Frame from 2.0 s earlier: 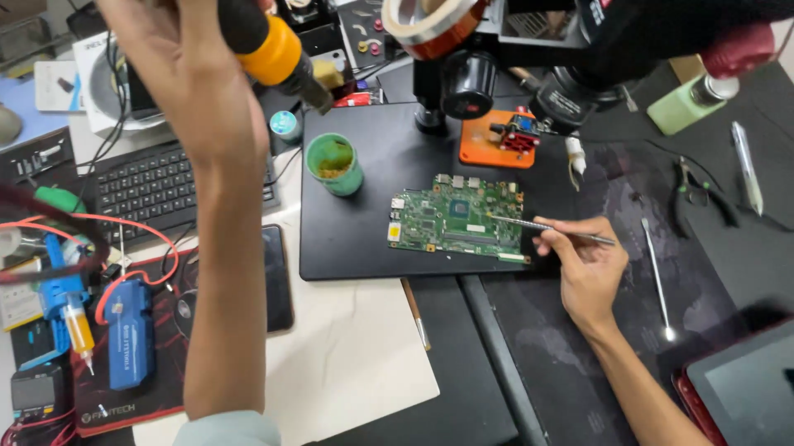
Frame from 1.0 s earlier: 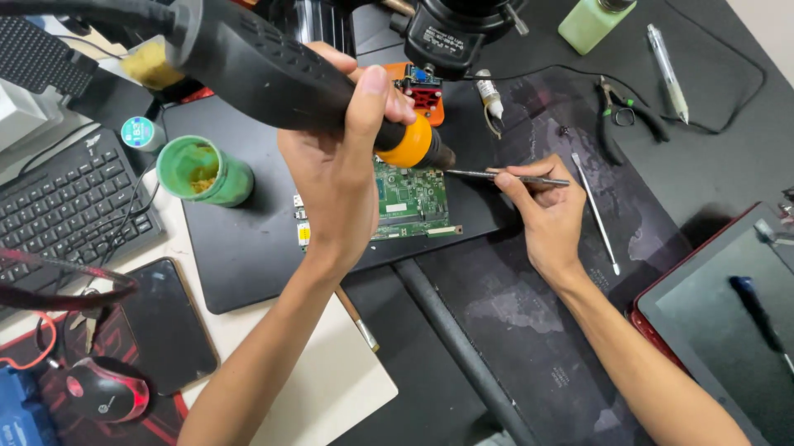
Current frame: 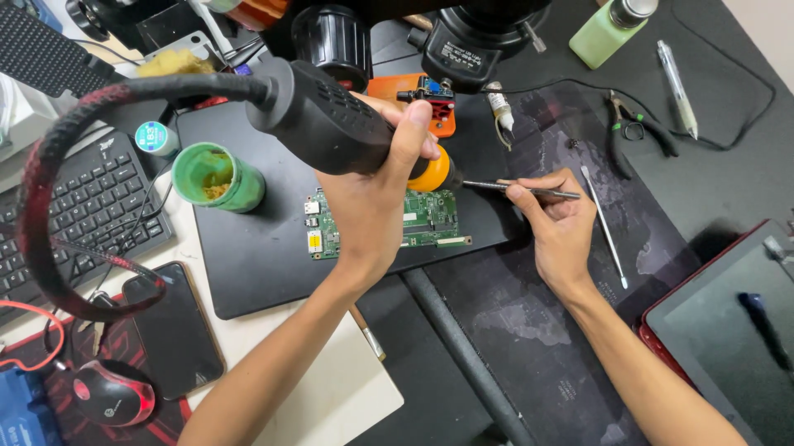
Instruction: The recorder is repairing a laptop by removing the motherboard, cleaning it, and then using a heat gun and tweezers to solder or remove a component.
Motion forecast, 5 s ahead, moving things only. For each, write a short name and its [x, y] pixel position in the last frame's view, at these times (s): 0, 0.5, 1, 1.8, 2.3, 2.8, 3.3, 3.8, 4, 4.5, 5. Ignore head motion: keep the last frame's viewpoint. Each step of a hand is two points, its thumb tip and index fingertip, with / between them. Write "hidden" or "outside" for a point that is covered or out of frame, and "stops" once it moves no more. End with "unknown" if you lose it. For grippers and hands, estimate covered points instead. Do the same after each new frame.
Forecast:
left hand: [423, 113]/[412, 134] [405, 107]/[399, 116] [404, 107]/[398, 115] [403, 106]/[397, 113] [407, 108]/[400, 112] [409, 106]/[404, 113] [407, 106]/[403, 113] [405, 108]/[400, 113] [404, 107]/[395, 109] [405, 108]/[398, 112] [407, 114]/[394, 114]

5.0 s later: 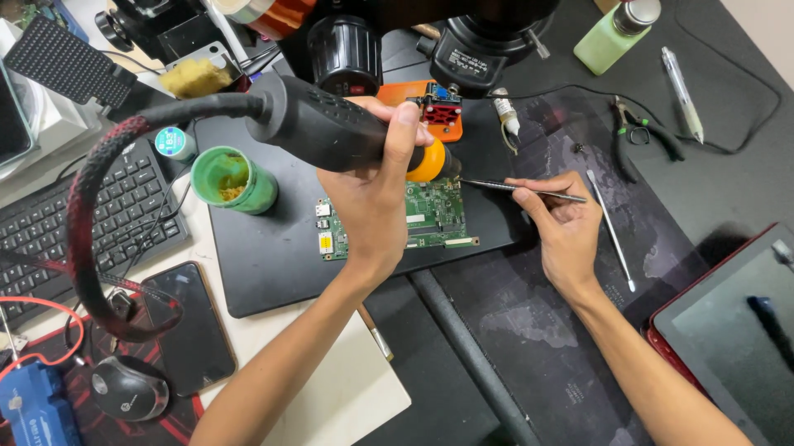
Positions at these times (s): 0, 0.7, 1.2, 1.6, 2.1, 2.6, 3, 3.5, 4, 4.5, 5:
black and orange heat gun: [337, 131] [337, 128] [338, 128] [336, 128] [328, 127] [305, 124] [305, 123] [320, 120] [315, 123] [311, 123] [308, 127]
slim metal tweezers: [525, 190] [525, 191] [527, 193] [526, 192] [525, 195] [523, 195] [513, 194] [511, 195] stops
left hand: [410, 116]/[397, 116] [411, 115]/[401, 117] [413, 115]/[404, 124] [412, 114]/[403, 123] [406, 113]/[403, 125] [387, 106]/[378, 116] [384, 103]/[381, 121] [396, 106]/[393, 126] [391, 108]/[385, 122] [387, 105]/[384, 126] [383, 103]/[384, 133]
right hand: [521, 192]/[531, 188] [524, 191]/[533, 187] [524, 192]/[533, 190] [525, 191]/[534, 190] [521, 193]/[531, 189] [516, 196]/[528, 192] [506, 195]/[517, 191] [505, 195]/[515, 193] stops

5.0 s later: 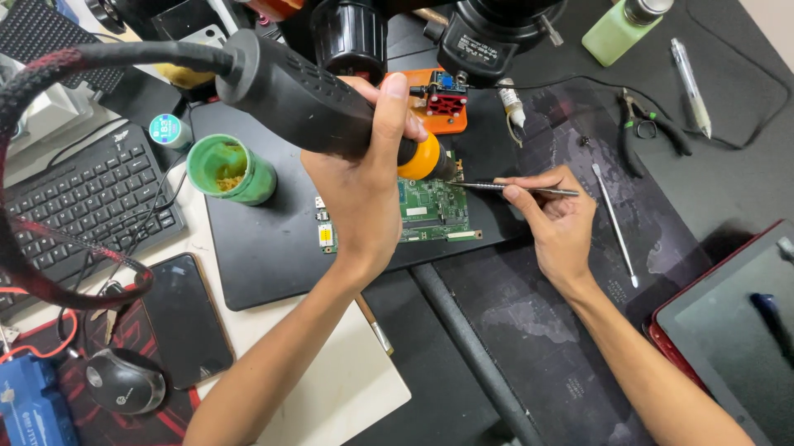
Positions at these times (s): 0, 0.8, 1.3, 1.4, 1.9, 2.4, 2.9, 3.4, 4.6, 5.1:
black and orange heat gun: [315, 109] [315, 107] [319, 108] [318, 108] [312, 106] [300, 97] [258, 97] [250, 85] [241, 83] [235, 88]
slim metal tweezers: [515, 188] [519, 189] [517, 187] [518, 187] [565, 170] [521, 149] [504, 141] [488, 106] [505, 127] [523, 127]
orange device with red and blue module: [432, 100] [432, 100] [432, 100] [432, 100] [432, 100] [432, 100] [432, 100] [432, 100] [450, 142] [445, 146]
left hand: [397, 86]/[396, 118] [397, 84]/[399, 119] [401, 86]/[396, 110] [399, 86]/[395, 113] [396, 82]/[395, 114] [387, 73]/[388, 111] [344, 64]/[351, 103] [344, 61]/[347, 95] [343, 58]/[353, 100] [340, 63]/[350, 105]
right hand: [512, 189]/[522, 187] [514, 190]/[524, 188] [513, 190]/[522, 186] [513, 189]/[522, 186] [567, 168]/[569, 166] [524, 165]/[521, 152] [491, 156]/[521, 92] [480, 150]/[506, 97] [470, 176]/[478, 92] [478, 148]/[478, 112]

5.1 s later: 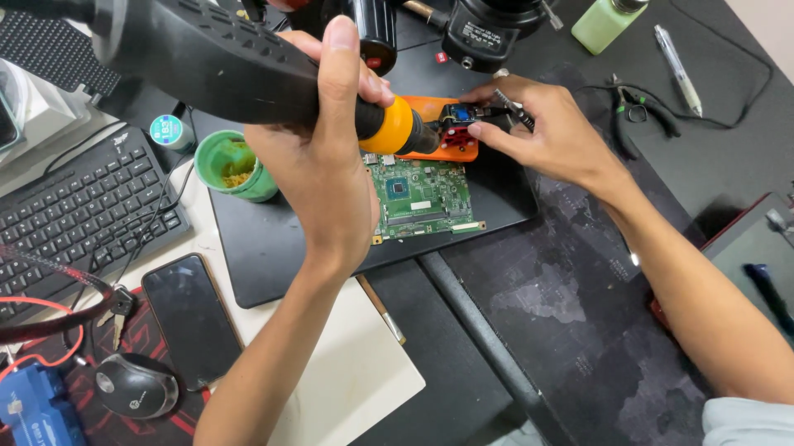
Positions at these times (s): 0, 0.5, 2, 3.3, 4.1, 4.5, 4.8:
black and orange heat gun: [242, 69] [268, 75] [321, 110] [332, 109] [330, 110] [324, 103] [325, 103]
slim metal tweezers: [515, 109] [511, 113] [526, 147] [523, 157] [525, 154] [532, 152] [532, 152]
left hand: [341, 41]/[352, 84] [367, 51]/[368, 83] [400, 80]/[387, 100] [408, 79]/[391, 97] stops
right hand: [473, 132]/[470, 98] [467, 133]/[465, 94] [516, 150]/[530, 138] [509, 159]/[523, 150] [514, 157]/[529, 149] [524, 153]/[538, 145] [526, 150]/[541, 145]

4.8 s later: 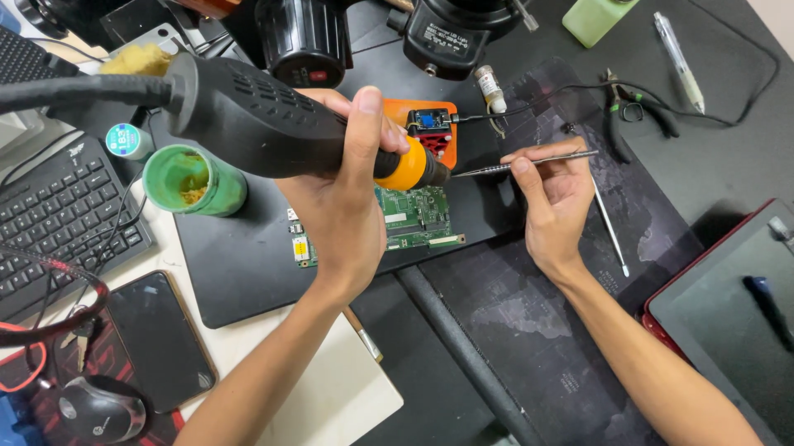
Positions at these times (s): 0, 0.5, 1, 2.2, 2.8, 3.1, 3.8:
slim metal tweezers: [524, 164] [520, 165] [521, 165] [527, 160] [526, 162] [527, 162] [545, 157]
right hand: [517, 161]/[533, 156] [511, 166]/[527, 160] [512, 166]/[529, 160] [519, 160]/[532, 152] [519, 160]/[533, 153] [520, 161]/[534, 153] [542, 151]/[555, 148]

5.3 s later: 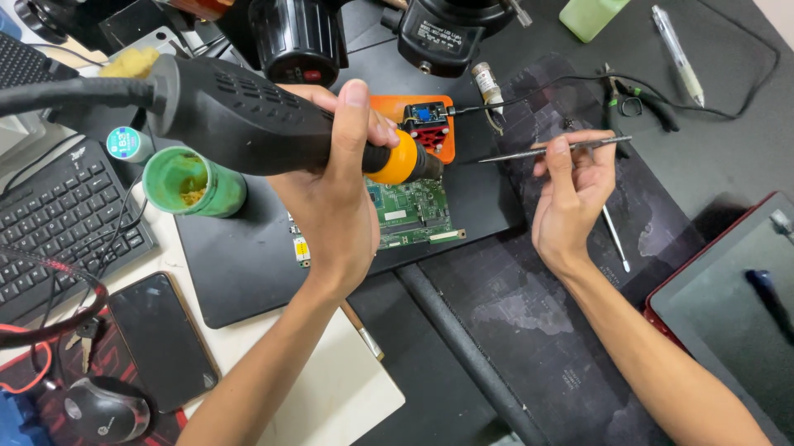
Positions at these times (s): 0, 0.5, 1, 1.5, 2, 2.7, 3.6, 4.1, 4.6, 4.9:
slim metal tweezers: [555, 149] [556, 149] [573, 140] [511, 130] [487, 115] [524, 118] [578, 154] [598, 150] [616, 147] [615, 147]
right hand: [557, 140]/[567, 139] [561, 139]/[568, 140] [582, 120]/[565, 120] [478, 134]/[479, 90] [452, 130]/[450, 91] [485, 133]/[491, 78] [566, 157]/[589, 147] [586, 152]/[606, 147] [614, 148]/[624, 144] [613, 147]/[623, 143]

